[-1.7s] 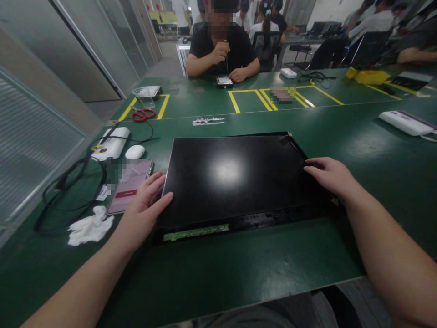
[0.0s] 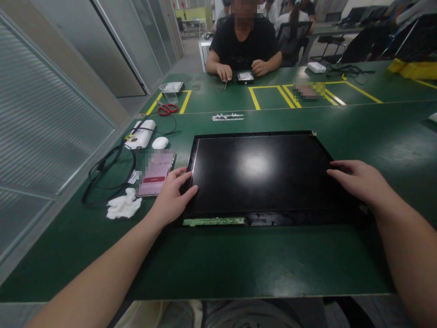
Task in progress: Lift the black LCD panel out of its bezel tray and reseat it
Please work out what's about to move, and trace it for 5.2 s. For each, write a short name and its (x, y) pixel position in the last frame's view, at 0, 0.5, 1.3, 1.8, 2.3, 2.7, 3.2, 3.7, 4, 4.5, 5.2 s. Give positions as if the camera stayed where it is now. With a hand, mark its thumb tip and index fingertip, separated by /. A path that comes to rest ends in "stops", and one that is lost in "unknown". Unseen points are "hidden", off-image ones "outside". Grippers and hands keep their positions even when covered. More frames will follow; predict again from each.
left hand: (196, 185)/(195, 175) (196, 186)/(195, 175) (203, 193)/(198, 173) (208, 204)/(205, 179) (208, 205)/(206, 182) stops
right hand: (327, 168)/(328, 166) (327, 169)/(328, 167) (326, 169)/(326, 166) (329, 173)/(326, 164) (353, 204)/(333, 172) (361, 212)/(335, 177) (361, 212)/(336, 177) (361, 213)/(341, 188) (369, 222)/(363, 216) (373, 224)/(363, 217) (376, 222)/(367, 221)

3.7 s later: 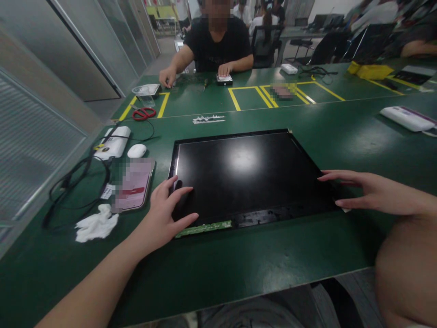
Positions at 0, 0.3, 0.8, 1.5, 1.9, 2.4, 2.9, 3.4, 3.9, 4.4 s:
right hand: (334, 201)/(317, 180) (341, 209)/(337, 204) (344, 210)/(336, 205) (346, 208)/(339, 208) (343, 201)/(340, 201) (352, 213)/(343, 211) (343, 209)/(335, 203) (342, 207)/(337, 205) (343, 208)/(341, 211) (340, 206)/(337, 205)

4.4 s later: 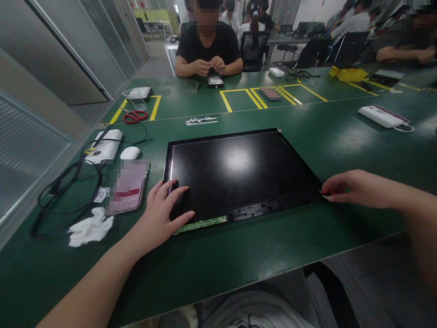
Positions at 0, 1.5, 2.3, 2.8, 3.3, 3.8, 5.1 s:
left hand: (190, 210)/(187, 190) (192, 210)/(186, 190) (191, 210)/(186, 190) (191, 210)/(186, 191) (191, 210)/(187, 190) (191, 210)/(186, 190) (165, 190)/(166, 176)
right hand: (325, 197)/(323, 197) (326, 196)/(324, 202) (324, 193)/(326, 198) (328, 192)/(326, 200) (330, 191)/(327, 201) (335, 192)/(325, 198) (298, 162)/(294, 157)

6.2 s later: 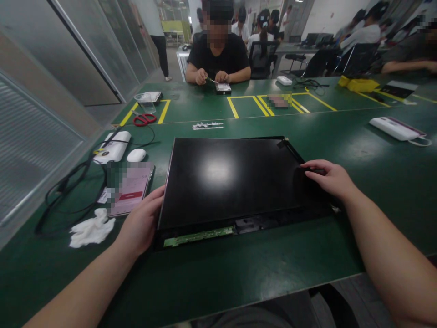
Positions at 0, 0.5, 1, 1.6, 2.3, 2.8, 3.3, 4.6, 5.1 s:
black LCD panel: (237, 179) (237, 179) (237, 178) (242, 157) (305, 129) (348, 131) hidden hidden (295, 145)
left hand: (181, 199)/(178, 185) (173, 193)/(177, 186) (176, 199)/(178, 182) (157, 201)/(157, 178) (164, 189)/(167, 183) (178, 199)/(180, 194) (180, 202)/(184, 198) (185, 207)/(189, 201) (157, 185)/(164, 175)
right hand: (304, 172)/(301, 167) (304, 172)/(301, 167) (303, 169)/(302, 160) (333, 158)/(325, 151) (369, 152)/(371, 146) (367, 156)/(379, 151) unknown

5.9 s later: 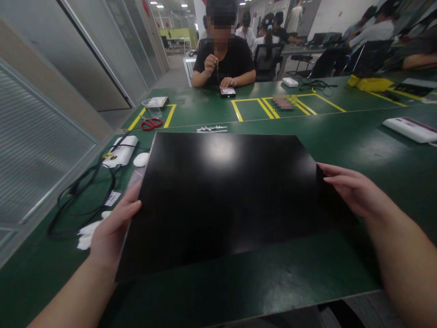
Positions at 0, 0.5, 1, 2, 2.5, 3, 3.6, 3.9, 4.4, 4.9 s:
black LCD panel: (232, 193) (225, 190) (232, 187) (241, 184) (242, 186) stops
left hand: (145, 195)/(154, 172) (136, 196)/(136, 179) (158, 188)/(157, 180) (171, 191)/(172, 176) (180, 198)/(178, 179) stops
right hand: (324, 178)/(319, 164) (322, 175)/(317, 160) (322, 174)/(328, 156) (315, 173)/(313, 167) (321, 170)/(323, 166) (294, 146)/(296, 141) (293, 141)/(293, 143) (293, 141)/(292, 141) (291, 141)/(290, 141) (290, 141)/(288, 140)

